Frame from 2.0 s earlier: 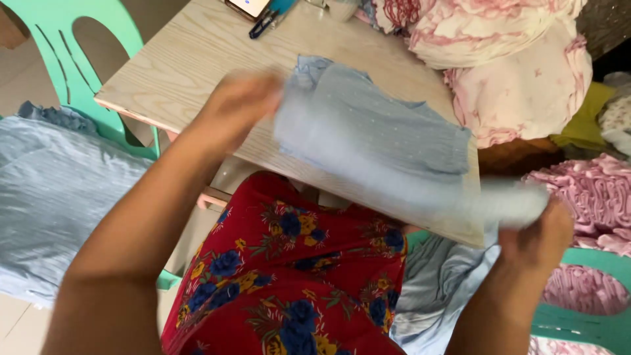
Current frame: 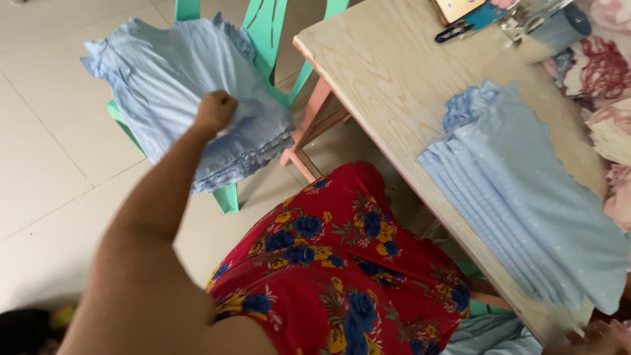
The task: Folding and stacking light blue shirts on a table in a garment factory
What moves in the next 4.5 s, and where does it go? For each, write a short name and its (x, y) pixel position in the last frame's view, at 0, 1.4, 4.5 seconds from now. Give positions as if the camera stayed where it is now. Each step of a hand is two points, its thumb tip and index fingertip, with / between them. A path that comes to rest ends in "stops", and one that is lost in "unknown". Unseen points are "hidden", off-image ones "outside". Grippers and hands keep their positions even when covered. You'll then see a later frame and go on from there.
light blue dotted shirt: (187, 94) (568, 293) outside
left hand: (234, 103)/(233, 108) (471, 85)/(436, 75) (367, 143)/(365, 137)
right hand: (570, 327)/(571, 335) (594, 322)/(603, 324) outside

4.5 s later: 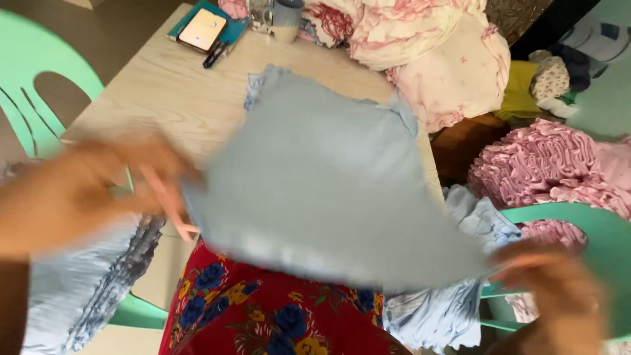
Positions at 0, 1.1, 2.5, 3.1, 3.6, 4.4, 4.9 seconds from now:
light blue dotted shirt: (330, 187) (327, 125) (325, 81) (329, 133) (318, 118) (344, 124) (344, 124)
left hand: (150, 189)/(145, 186) (295, 70)/(287, 59) (238, 45)/(244, 42) (253, 82)/(259, 60) (247, 160)/(238, 134) (236, 191)/(239, 185) unknown
right hand: (496, 282)/(479, 272) (396, 114)/(399, 108) (498, 141)/(497, 124) (434, 120)/(434, 121) (407, 205)/(407, 193) (443, 252)/(446, 255) (417, 286)/(416, 284)

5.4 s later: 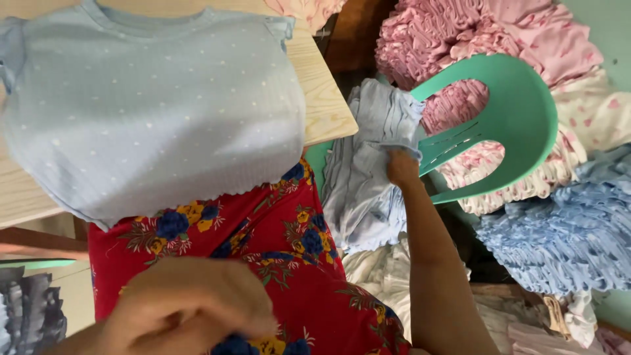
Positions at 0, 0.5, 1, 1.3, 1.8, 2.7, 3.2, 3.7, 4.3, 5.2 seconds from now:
light blue dotted pants: (380, 163) (399, 202) (403, 189) (418, 174) (442, 193) (480, 216) (406, 212) (401, 161) (374, 152) (363, 138)
left hand: (241, 289)/(269, 316) (394, 200)/(427, 145) (355, 94)/(371, 108) (360, 86)/(344, 120) (401, 115)/(371, 104) (477, 183)/(496, 152) (445, 161)/(452, 151) (394, 97)/(497, 81) (368, 83)/(473, 54) (287, 57)/outside
right hand: (391, 165)/(389, 157) (407, 188)/(398, 177) (529, 195)/(539, 173) (523, 192)/(530, 162) (584, 171)/(589, 161) (614, 187)/outside (410, 218)/(427, 201) (398, 189)/(407, 195) (378, 186)/(387, 167) (417, 206)/(413, 196)

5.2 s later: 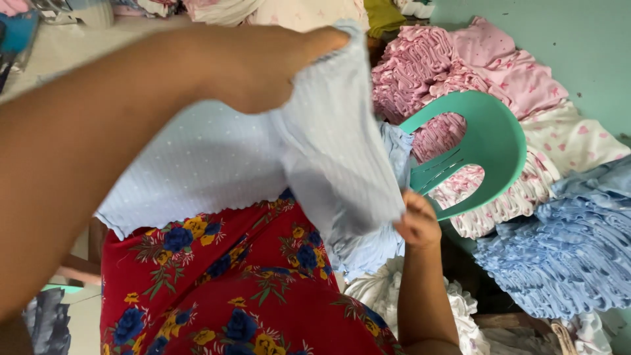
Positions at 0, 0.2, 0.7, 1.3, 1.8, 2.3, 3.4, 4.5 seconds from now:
light blue dotted pants: (340, 148) (364, 162) (358, 193) (483, 157) (363, 200) (385, 160) (175, 230) (260, 80)
left hand: (269, 76)/(345, 37) (310, 106)/(391, 76) (241, 181)/(327, 156) (424, 204)/(453, 222) (294, 140)/(346, 162) (348, 103)/(408, 103) (42, 259)/(73, 194) (69, 118)/(77, 68)
right hand: (399, 215)/(395, 206) (396, 236)/(376, 228) (431, 183)/(431, 172) (428, 206)/(415, 197) (424, 194)/(420, 186) (431, 174)/(432, 167) (318, 230)/(319, 243) (434, 49)/(421, 25)

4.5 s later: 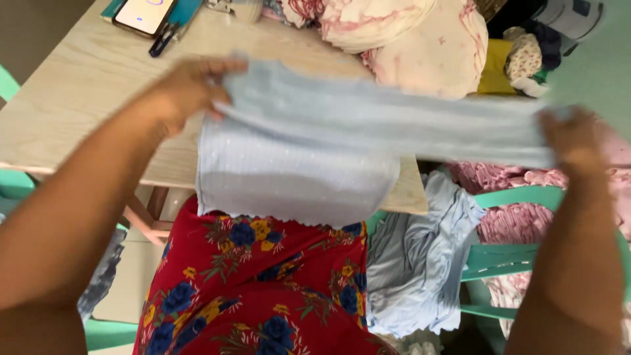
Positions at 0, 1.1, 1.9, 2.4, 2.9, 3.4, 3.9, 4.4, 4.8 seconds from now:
light blue dotted shirt: (296, 173) (296, 173) (296, 173) (296, 173) (296, 173) (296, 173) (296, 173) (299, 161) (305, 160)
light blue dotted pants: (380, 118) (388, 142) (403, 137) (389, 150) (395, 134) (326, 129) (311, 118) (320, 120) (317, 121)
left hand: (225, 105)/(247, 64) (348, 95)/(352, 93) (357, 58)/(364, 54) (341, 94)/(353, 95) (377, 88)/(372, 102) (271, 107)/(286, 85) (252, 99)/(259, 84) (252, 89)/(259, 80) (251, 93)/(258, 82)
right hand: (558, 142)/(552, 115) (549, 126)/(552, 140) (612, 166)/(588, 147) (550, 147)/(551, 161) (556, 46)/(543, 51) (326, 66)/(322, 59) (359, 121)/(367, 102) (400, 117)/(394, 106) (387, 144)/(388, 130)

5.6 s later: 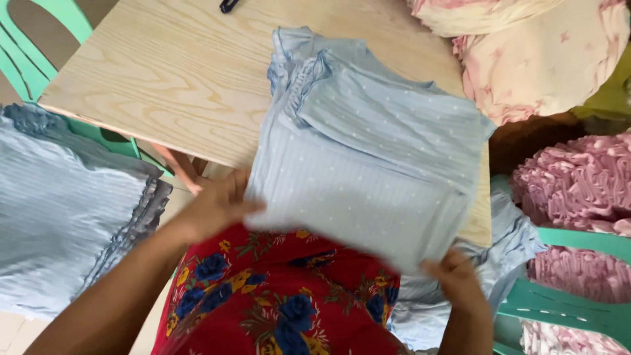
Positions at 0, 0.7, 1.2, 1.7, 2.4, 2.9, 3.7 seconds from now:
light blue dotted shirt: (360, 182) (400, 96) (387, 114) (388, 113) (422, 30) (382, 18) (382, 18)
stack of folded light blue clothes: hidden (374, 161) (374, 161) (385, 127) (415, 54) (390, 51) (390, 51)
light blue dotted shirt: (64, 212) (64, 212) (64, 212) (64, 212) (64, 212) (64, 212) outside
left hand: (263, 207)/(269, 180) (317, 41)/outside (316, 53)/(313, 17) (316, 84)/(295, 83) (326, 13)/(321, 25) (61, 216)/(67, 217) (73, 182)/(67, 179)
right hand: (424, 265)/(427, 262) (522, 122)/(520, 141) (522, 159)/(497, 145) (478, 175)/(446, 175) (509, 99)/(469, 98) (454, 118)/(458, 110) (472, 139)/(475, 130)

